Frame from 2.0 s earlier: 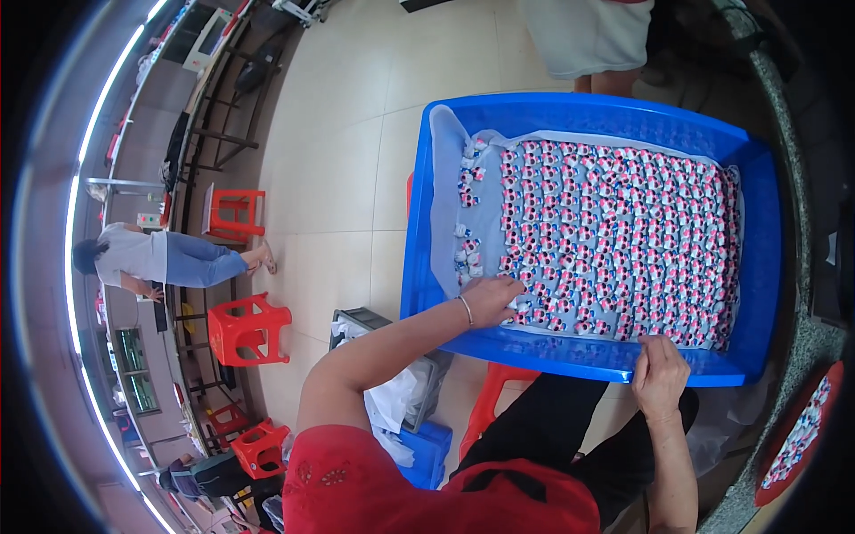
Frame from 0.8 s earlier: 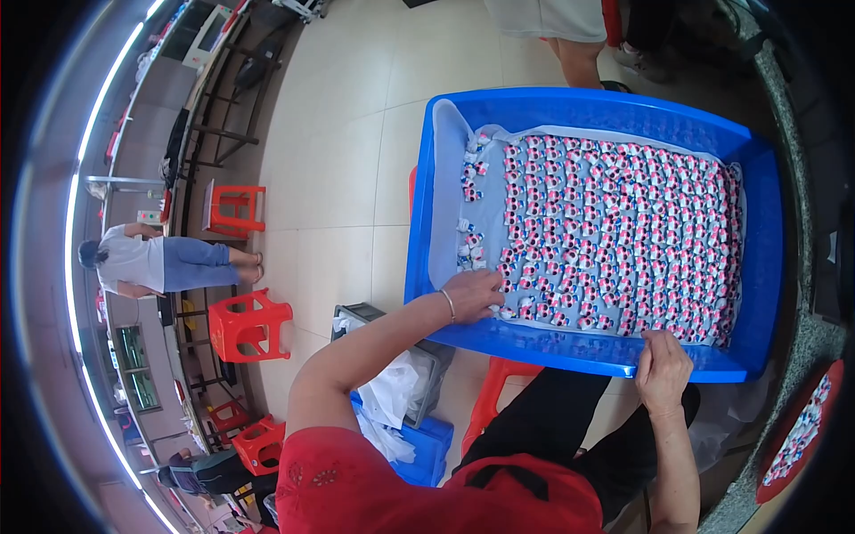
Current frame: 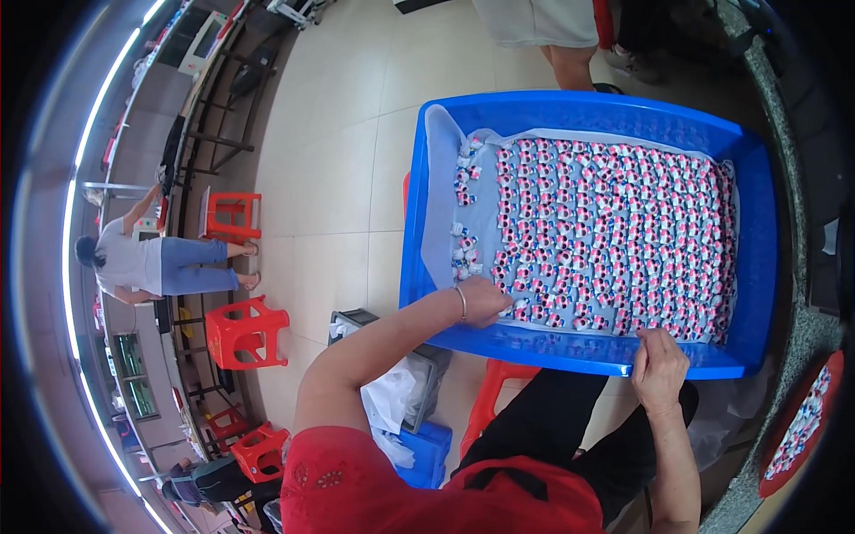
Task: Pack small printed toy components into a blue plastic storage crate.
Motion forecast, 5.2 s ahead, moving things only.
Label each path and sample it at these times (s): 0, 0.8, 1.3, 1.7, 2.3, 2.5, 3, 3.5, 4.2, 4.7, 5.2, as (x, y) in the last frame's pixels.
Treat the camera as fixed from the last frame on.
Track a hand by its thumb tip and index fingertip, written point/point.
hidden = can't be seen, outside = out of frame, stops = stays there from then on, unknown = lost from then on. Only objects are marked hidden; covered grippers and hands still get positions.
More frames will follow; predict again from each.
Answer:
left hand: (491, 315)/(493, 307) (499, 237)/(497, 238) (478, 156)/(479, 149) (479, 155)/(483, 144) (486, 158)/(487, 147) (485, 156)/(487, 147) (463, 151)/(467, 141) (474, 158)/(474, 149) (489, 164)/(487, 154) (491, 172)/(485, 159) (478, 182)/(478, 170)

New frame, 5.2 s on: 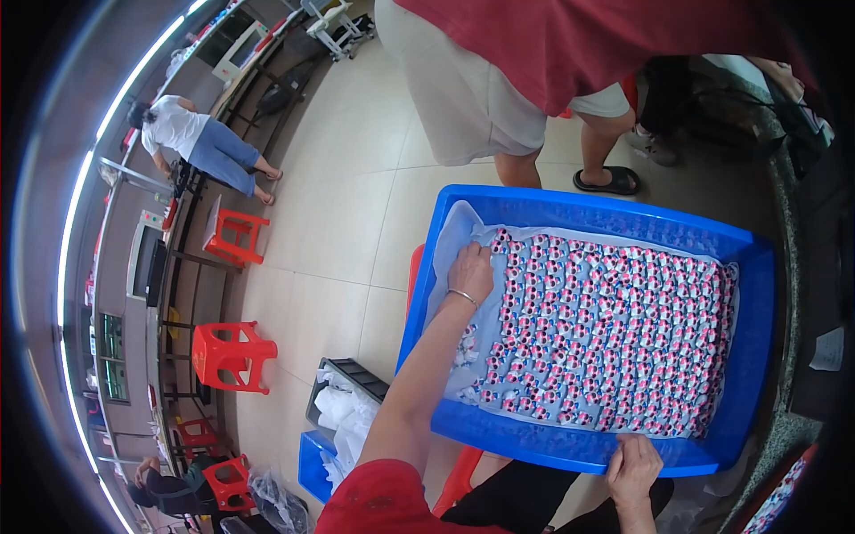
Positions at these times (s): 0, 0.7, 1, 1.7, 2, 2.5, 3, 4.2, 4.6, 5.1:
left hand: (486, 267)/(487, 256) (490, 276)/(496, 264) (488, 271)/(494, 263) (468, 290)/(473, 284) (477, 289)/(484, 282) (480, 264)/(481, 254) (481, 256)/(481, 247) (484, 249)/(483, 243) (486, 304)/(490, 293) (482, 310)/(485, 291)

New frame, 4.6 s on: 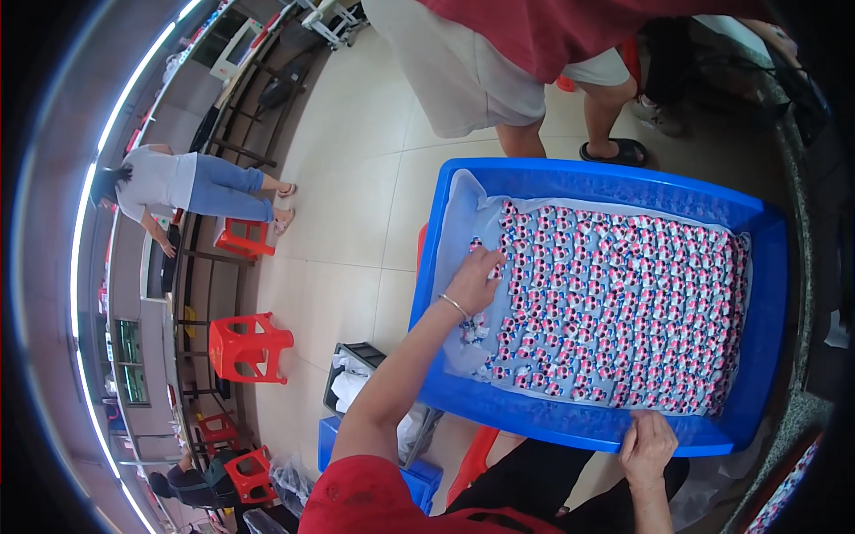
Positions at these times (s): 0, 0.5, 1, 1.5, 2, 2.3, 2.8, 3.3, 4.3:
left hand: (495, 279)/(499, 267) (492, 285)/(495, 267) (484, 274)/(482, 253) (479, 256)/(483, 239) (479, 257)/(487, 249) (478, 272)/(486, 263) (484, 298)/(486, 287) (496, 288)/(490, 284) (494, 315)/(493, 299)

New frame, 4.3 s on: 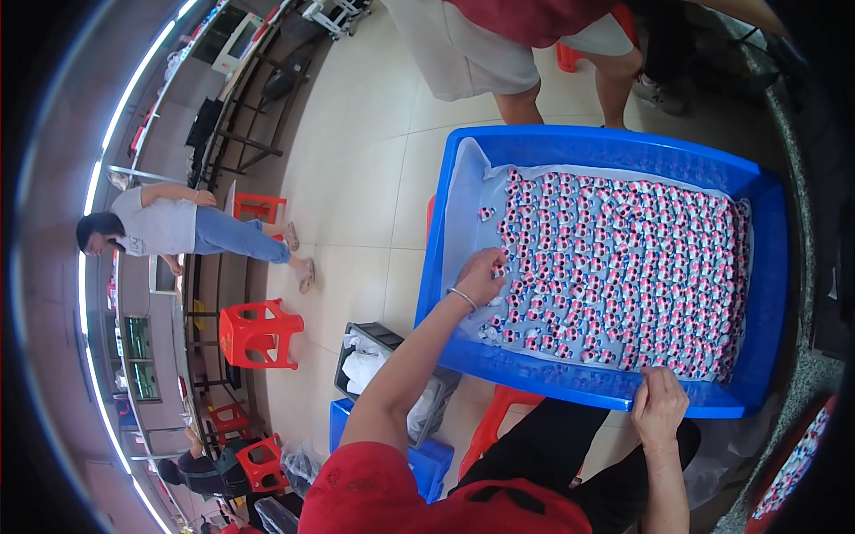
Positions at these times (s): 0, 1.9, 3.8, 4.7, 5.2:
left hand: (502, 281)/(500, 265) (495, 292)/(492, 279) (483, 319)/(486, 311) (494, 331)/(490, 321) (489, 338)/(491, 322)

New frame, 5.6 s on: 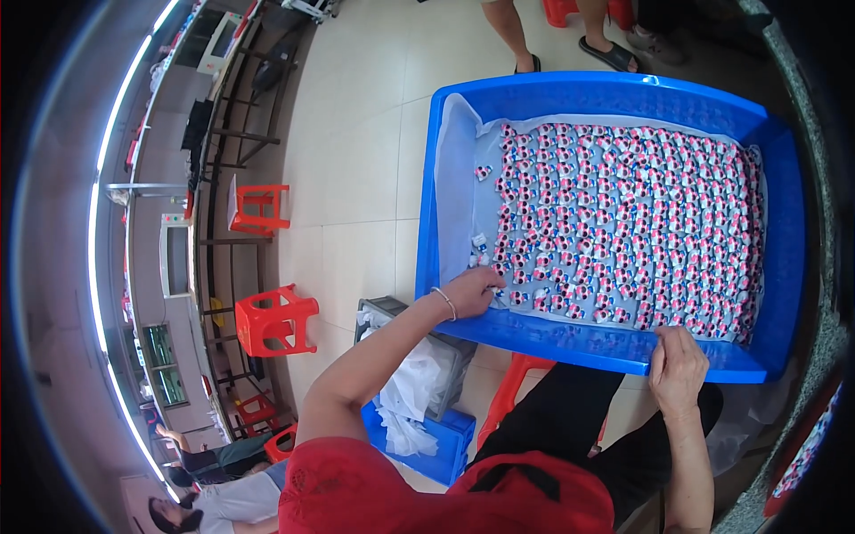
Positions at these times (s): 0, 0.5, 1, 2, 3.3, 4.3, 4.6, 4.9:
left hand: (490, 295)/(500, 286) (491, 297)/(500, 296) (482, 279)/(484, 274) (503, 280)/(498, 281) (490, 158)/(493, 150) (484, 249)/(491, 246) (489, 194)/(490, 183) (488, 152)/(483, 146)

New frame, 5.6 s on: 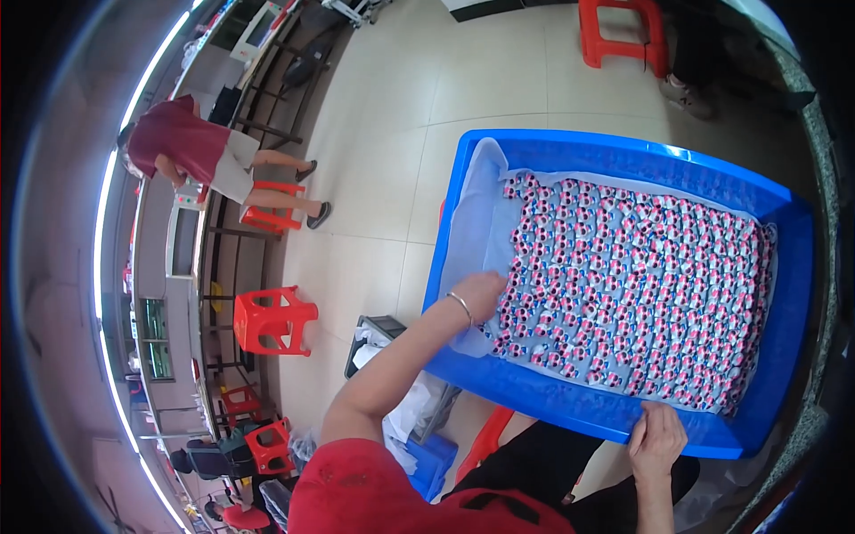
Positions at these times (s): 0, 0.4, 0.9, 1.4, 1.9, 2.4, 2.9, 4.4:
small pink and white printed toy piece: hidden hidden hidden hidden hidden (497, 234) (504, 210) hidden
left hand: (495, 293)/(497, 289) (492, 304)/(506, 289) (522, 208)/(504, 201) (500, 229)/(499, 223) (486, 312)/(487, 311) (500, 238)/(502, 225) (501, 228)/(502, 215) (493, 241)/(495, 223)

